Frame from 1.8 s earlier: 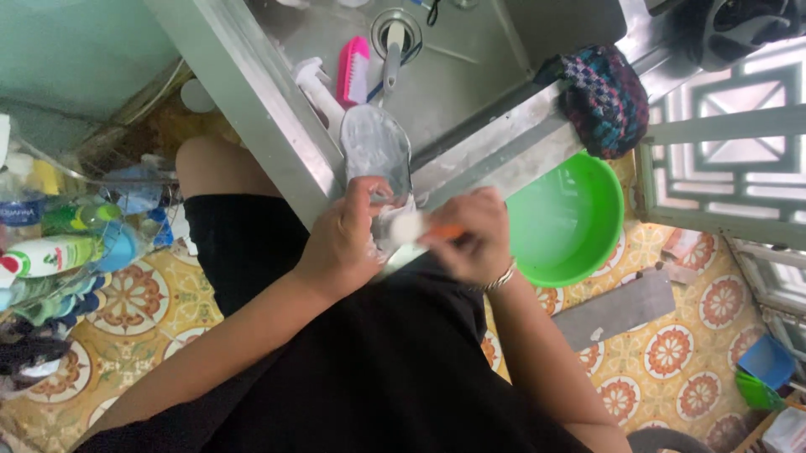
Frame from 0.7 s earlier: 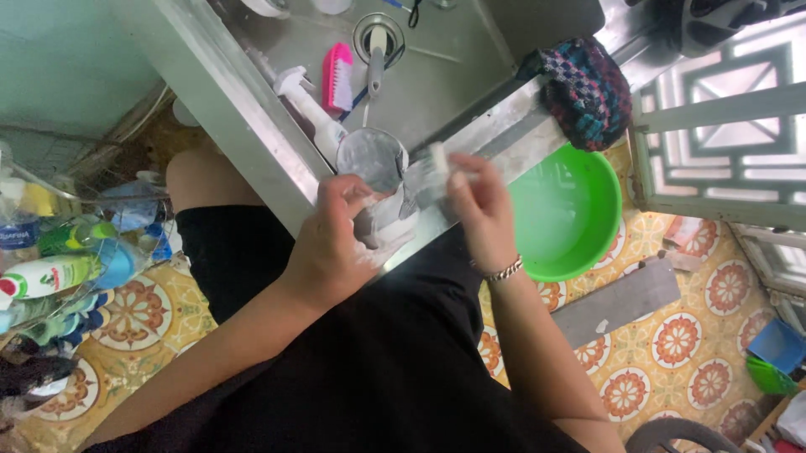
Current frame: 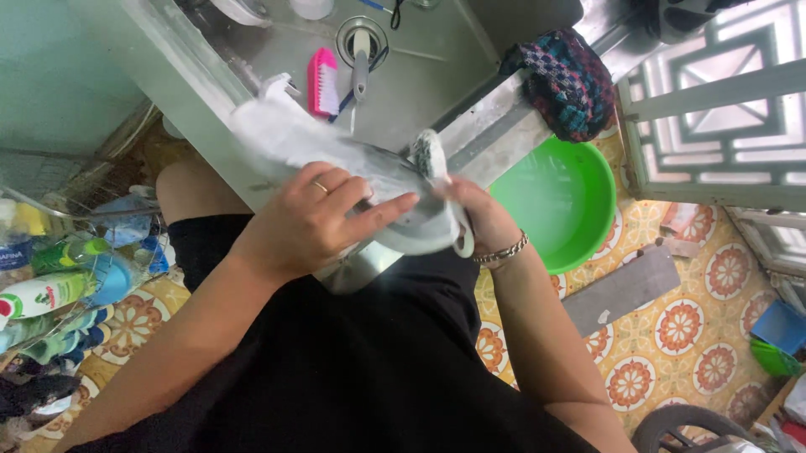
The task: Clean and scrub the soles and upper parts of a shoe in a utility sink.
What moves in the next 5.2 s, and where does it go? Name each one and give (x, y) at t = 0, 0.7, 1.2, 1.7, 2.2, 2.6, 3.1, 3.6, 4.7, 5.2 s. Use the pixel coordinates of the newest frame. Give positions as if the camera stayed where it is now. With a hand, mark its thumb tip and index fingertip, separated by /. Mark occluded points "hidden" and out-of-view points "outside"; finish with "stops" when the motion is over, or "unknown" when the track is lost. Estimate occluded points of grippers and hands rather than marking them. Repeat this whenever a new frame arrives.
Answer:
white and grey shoe sole: (353, 174) (312, 197) (312, 192) (246, 180) (245, 144) (267, 149) (289, 157) (311, 171) (327, 183) (331, 182)
orange-handled white scrub brush: (441, 179) (442, 190) (437, 192) (383, 30) (358, 38) (406, 133) (379, 95) (430, 99) (397, 145) (388, 157)
white cup holding shoelaces: (311, 8) (311, 8) (311, 8) (311, 8) outside (387, 95) (380, 88) stops
left hand: (374, 213)/(404, 195) (389, 191)/(390, 168) (382, 187)/(399, 165) (302, 163)/(317, 98) (255, 176)/(272, 91) (258, 175)/(283, 103) (301, 167)/(300, 145) (322, 175)/(321, 149) (339, 181)/(318, 121) (336, 186)/(304, 114)
right hand: (445, 184)/(425, 184) (442, 193)/(452, 182) (437, 197)/(445, 187) (395, 53)/(385, 21) (368, 39)/(358, 25) (414, 139)/(406, 133) (397, 102)/(404, 98) (422, 112)/(429, 94) (383, 157)/(391, 151) (384, 162)/(393, 153)

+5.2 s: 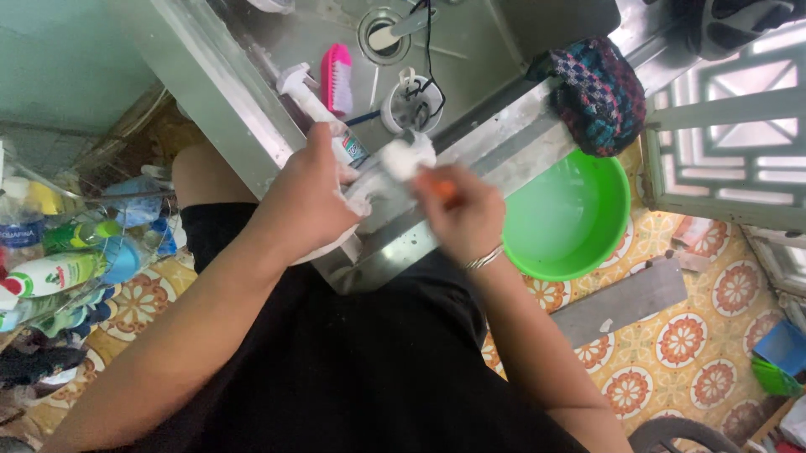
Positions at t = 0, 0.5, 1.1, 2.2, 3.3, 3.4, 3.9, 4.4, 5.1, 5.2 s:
white and grey shoe sole: (363, 199) (367, 191) (371, 193) (353, 184) (347, 193) (361, 179) (361, 178) (368, 176) (367, 162) (370, 176)
orange-handled white scrub brush: (421, 176) (401, 196) (422, 191) (404, 165) (404, 163) (370, 205) (376, 199) (396, 193) (362, 223) (388, 219)
left hand: (367, 203)/(340, 129) (367, 202)/(346, 129) (368, 212)/(365, 169) (357, 224)/(361, 166) (310, 242)/(324, 194) (310, 245)/(328, 200) (316, 237)/(325, 194) (325, 246)/(331, 200) (354, 234)/(350, 204) (353, 235)/(348, 207)
right hand: (417, 182)/(426, 173) (413, 194)/(425, 186) (419, 195)/(432, 187) (391, 185)/(397, 171) (391, 183)/(402, 170) (378, 203)/(384, 185) (373, 207)/(382, 193) (386, 211)/(393, 190) (372, 229)/(377, 208) (395, 216)/(396, 200)

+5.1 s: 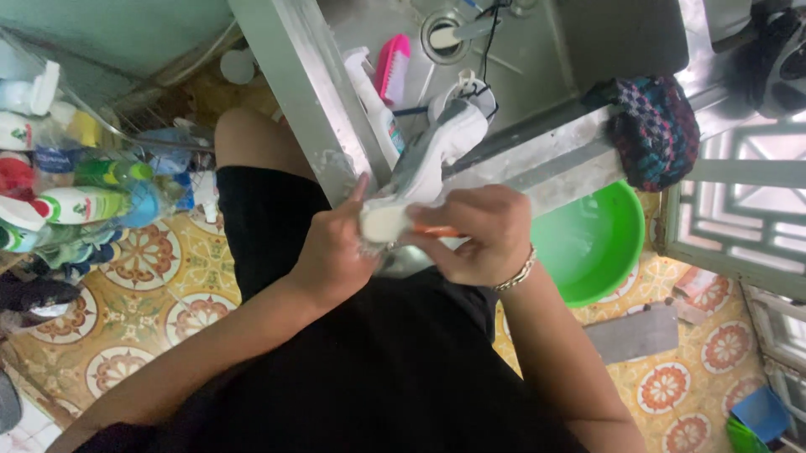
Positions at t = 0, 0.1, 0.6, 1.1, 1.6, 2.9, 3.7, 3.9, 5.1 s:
white and grey shoe sole: (422, 170) (422, 183) (420, 187) (412, 190) (409, 193) (371, 223) (362, 204) (359, 188) (689, 120)
orange-handled white scrub brush: (409, 226) (434, 227) (443, 225) (431, 231) (435, 216) (471, 171) (473, 146) (492, 152) (675, 183)
left hand: (395, 235)/(398, 207) (394, 237)/(395, 209) (406, 239)/(390, 155) (395, 244)/(373, 163) (372, 247)/(368, 202) (342, 264)/(339, 237) (300, 259)/(323, 244) (272, 230)/(307, 216) outside
right hand: (417, 234)/(428, 214) (440, 225)/(446, 210) (430, 238)/(443, 216) (426, 241)/(441, 220) (426, 234)/(438, 216) (462, 181)/(476, 176) (475, 150)/(462, 147) (485, 186)/(478, 166) (655, 178)/(683, 184)

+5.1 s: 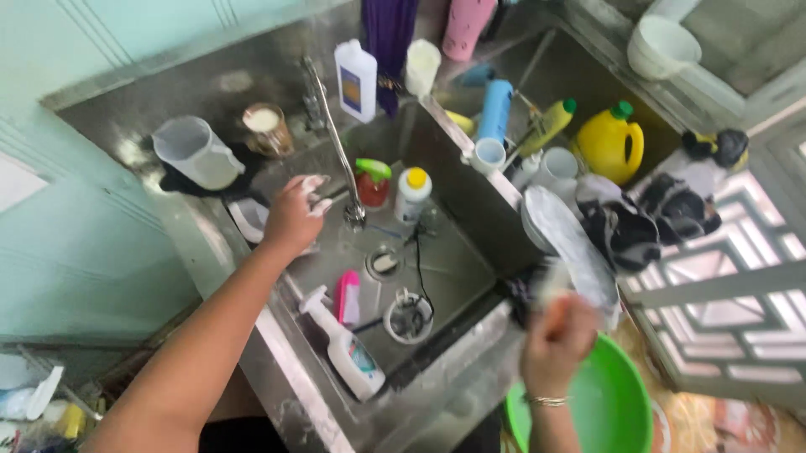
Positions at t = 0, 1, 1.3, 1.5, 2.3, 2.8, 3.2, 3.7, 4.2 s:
orange-handled white scrub brush: (552, 302) (401, 228) (403, 225) (393, 226) hidden hidden hidden hidden hidden
dark multicolored knitted cloth: (526, 292) (526, 292) (526, 292) (526, 292) (526, 292) (526, 292) (554, 315) (443, 393) (288, 328)
left hand: (327, 201)/(325, 178) (349, 214)/(357, 212) (354, 205)/(352, 215) (352, 207)/(357, 210) (338, 250)/(332, 249) (464, 334)/(458, 319) (546, 322)/(532, 295) (428, 402)/(434, 364) (273, 336)/(285, 319)
right hand: (536, 303)/(558, 301) (409, 238)/(415, 236) (409, 235)/(415, 232) (394, 234)/(408, 222) (369, 244)/(376, 213) (520, 270)/(527, 261) (566, 310)/(587, 296) (506, 343)/(517, 321) (420, 425)/(418, 390)

